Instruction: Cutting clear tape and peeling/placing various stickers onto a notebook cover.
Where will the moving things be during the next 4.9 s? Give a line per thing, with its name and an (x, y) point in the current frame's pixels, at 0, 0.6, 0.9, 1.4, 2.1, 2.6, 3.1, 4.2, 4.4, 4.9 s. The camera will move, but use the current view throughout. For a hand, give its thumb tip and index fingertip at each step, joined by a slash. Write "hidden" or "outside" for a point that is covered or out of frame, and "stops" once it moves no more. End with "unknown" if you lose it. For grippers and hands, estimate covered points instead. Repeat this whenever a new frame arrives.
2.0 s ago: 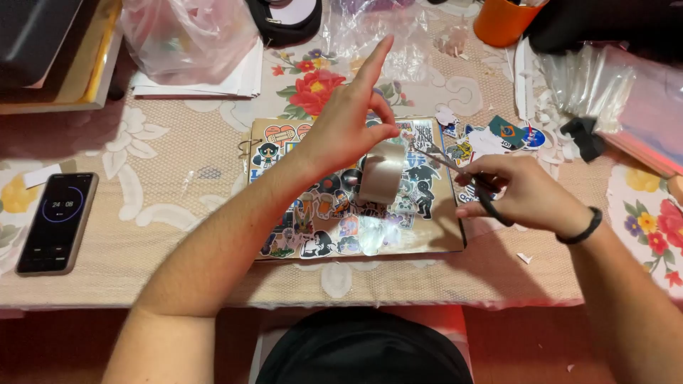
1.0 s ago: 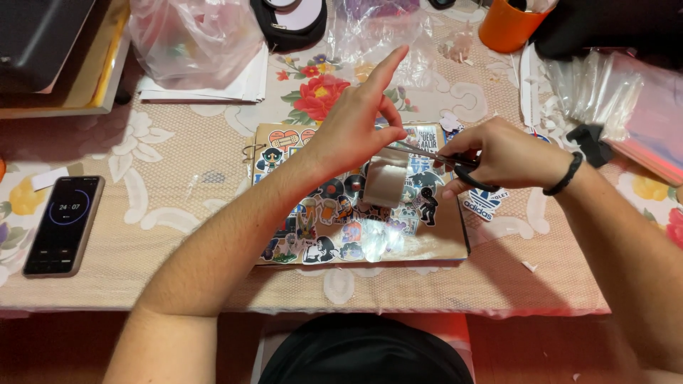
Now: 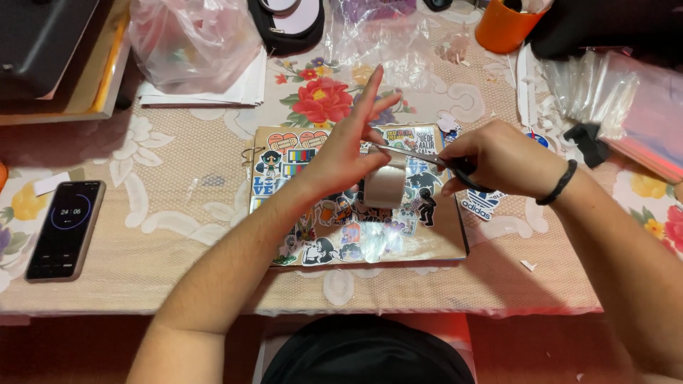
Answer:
black-handled scissors: (438, 161) (526, 177) (544, 211) stops
roll of clear tape: (384, 182) (384, 182) (384, 182) (387, 177) (467, 73) (474, 74) stops
piece of clear tape: (374, 144) (375, 153) (374, 165) (373, 201) (367, 159) (399, 157) (338, 177) (305, 179) (307, 179) (379, 190)
left hand: (389, 157)/(377, 68) (380, 163)/(363, 75) (376, 170)/(355, 88) (360, 213)/(335, 131) (338, 201)/(322, 125) (367, 199)/(354, 126) (329, 175)/(315, 129) (298, 186)/(303, 175) (302, 185)/(305, 177) (367, 201)/(374, 191)
right hand: (446, 197)/(441, 170) (536, 202)/(535, 196) (551, 242)/(548, 217) (377, 219)/(396, 177) (481, 88)/(466, 75) (409, 161)/(407, 156) (485, 94)/(487, 100) (487, 82)/(493, 95) (485, 79)/(503, 98) (408, 191)/(405, 160)

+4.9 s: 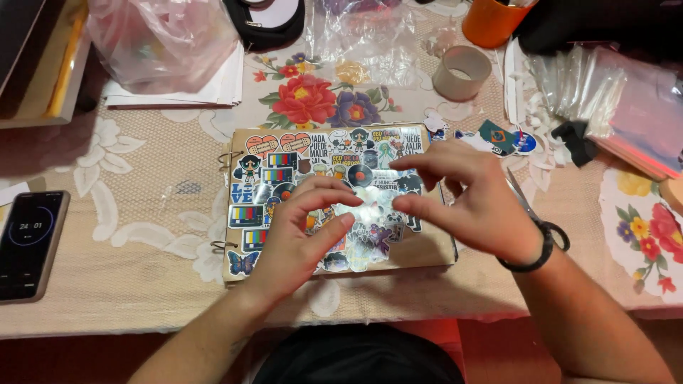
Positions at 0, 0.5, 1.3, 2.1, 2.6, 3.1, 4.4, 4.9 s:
black-handled scissors: (535, 219) (535, 219) (535, 219) (530, 217) (527, 302) (467, 304) (453, 280) (524, 227)
piece of clear tape: (365, 204) (386, 209) (418, 220) (423, 240) (461, 238) (453, 240) (414, 222) (384, 268)
left hand: (353, 216)/(360, 205) (368, 231)/(379, 212) (399, 233)/(397, 228) (411, 247)/(410, 248) (446, 251)/(451, 244) (439, 245)/(443, 240) (414, 227)/(385, 175) (387, 326)/(389, 322)
right hand: (396, 205)/(393, 171) (396, 203)/(404, 207) (444, 218)/(444, 216) (535, 245)/(535, 220) (491, 341)/(502, 308) (430, 337)/(454, 319) (431, 298)/(449, 280) (531, 252)/(531, 245)

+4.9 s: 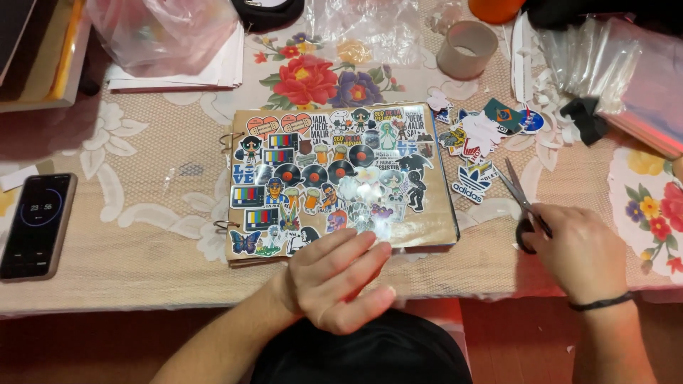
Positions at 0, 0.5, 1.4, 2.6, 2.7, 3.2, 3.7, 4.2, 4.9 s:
piece of clear tape: (379, 241) (390, 253) (384, 250) (387, 252) (389, 254) (395, 260) (397, 248) (399, 240) (403, 222)
left hand: (382, 298)/(383, 293) (386, 259)/(360, 198) (369, 327)/(384, 362) (379, 252)/(352, 162) (384, 257)/(359, 161) (388, 285)/(346, 170) (387, 253)/(354, 176) (390, 246)/(357, 174) (393, 229)/(368, 165)
right hand: (534, 232)/(534, 225) (406, 263)/(404, 252) (400, 247)/(400, 255) (411, 254)/(400, 251) (413, 250)/(400, 253) (405, 268)/(415, 256) (412, 258)/(415, 207) (405, 244)/(408, 243) (534, 234)/(530, 205)

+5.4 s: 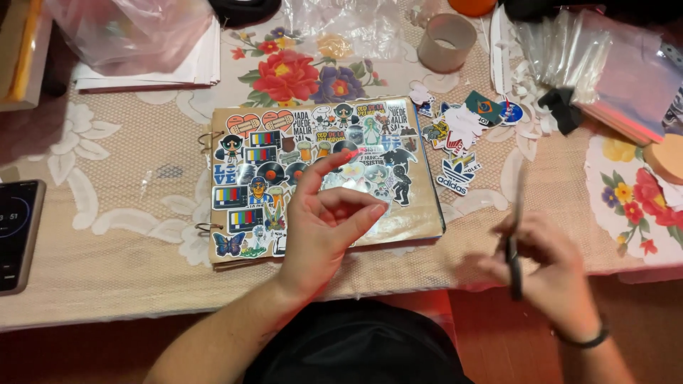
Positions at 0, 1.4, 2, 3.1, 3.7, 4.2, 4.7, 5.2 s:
black-handled scissors: (513, 243) (423, 263) (420, 278) (538, 190) (517, 170) stops
piece of clear tape: (390, 207) (397, 206) (378, 210) (361, 176) (328, 139) (334, 143) (351, 158) (370, 167)
white-backed die-cut sticker: hidden hidden hidden hidden (441, 124) (448, 117) (353, 199) (363, 196)
left hand: (381, 211)/(352, 155) (382, 204)/(357, 168) (375, 209)/(381, 175) (344, 184)/(337, 148) (284, 136)/(289, 106) (288, 152)/(301, 111) (283, 233)/(277, 136) (250, 182)/(302, 115)
right hand: (479, 264)/(495, 247) (391, 281)/(413, 272) (471, 305)/(429, 311) (532, 222)/(541, 217) (429, 137)/(444, 123) (449, 122)/(454, 119) (378, 199)/(365, 198) (389, 179)/(394, 169)

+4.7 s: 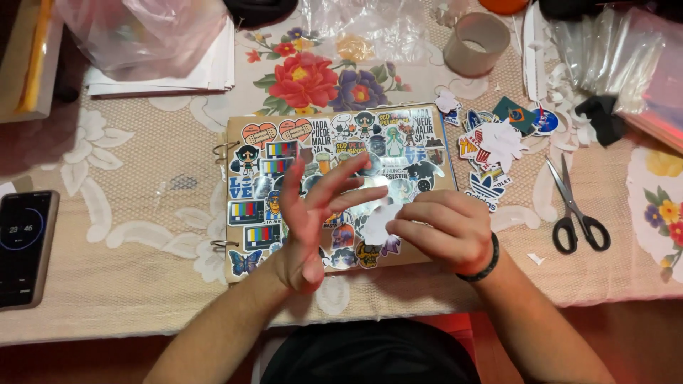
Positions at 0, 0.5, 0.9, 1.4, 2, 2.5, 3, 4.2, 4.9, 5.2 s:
piece of clear tape: (383, 192) (402, 199) (402, 203) (399, 205) (398, 198) (401, 200) (396, 200) (392, 203) (428, 211) (429, 214)
left hand: (307, 277)/(300, 165) (271, 220)/(325, 137) (273, 222)/(329, 139) (279, 233)/(329, 140) (284, 232)/(334, 145) (303, 250)/(335, 147) (306, 259)/(333, 147) (308, 244)/(338, 145) (345, 193)/(312, 131) (342, 195)/(313, 131)
right hand: (407, 228)/(392, 224) (418, 204)/(424, 193) (404, 203)/(416, 203) (405, 198)/(408, 199) (403, 199)/(408, 193) (406, 201)/(411, 195) (398, 202)/(400, 190) (412, 205)/(414, 201) (448, 216)/(444, 185) (450, 227)/(455, 189)

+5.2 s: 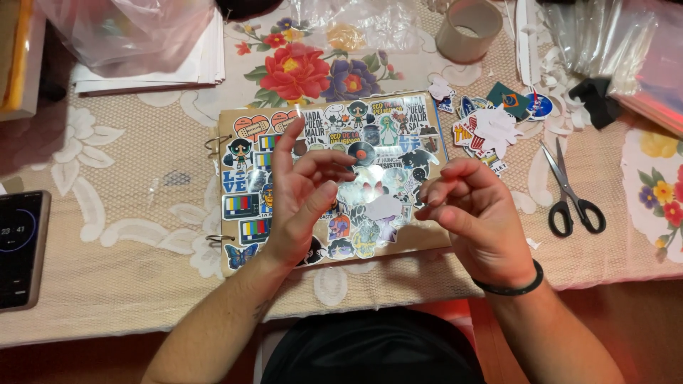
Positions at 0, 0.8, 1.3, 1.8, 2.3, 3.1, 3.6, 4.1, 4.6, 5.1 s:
piece of clear tape: (420, 203) (386, 202) (374, 219) hidden hidden hidden hidden hidden hidden hidden
white-backed die-cut sticker: (384, 208) (382, 210) (380, 213) (380, 210) (381, 209) (384, 211) (385, 209) (387, 214) (398, 224) (396, 238)
left hand: (333, 186)/(302, 122) (364, 205)/(306, 128) (371, 220)/(318, 131) (329, 195)/(320, 129) (331, 183)/(307, 125) (382, 217)/(360, 154) (370, 206)/(351, 163) (375, 214)/(343, 170) (383, 223)/(360, 191) (383, 241)/(374, 231)
right hand: (441, 215)/(446, 176) (386, 227)/(394, 199) (373, 224)/(375, 215) (406, 222)/(401, 205) (362, 238)/(379, 201) (389, 235)/(381, 212) (410, 206)/(416, 181) (401, 230)/(396, 229) (410, 238)/(404, 240) (409, 240)/(408, 241)

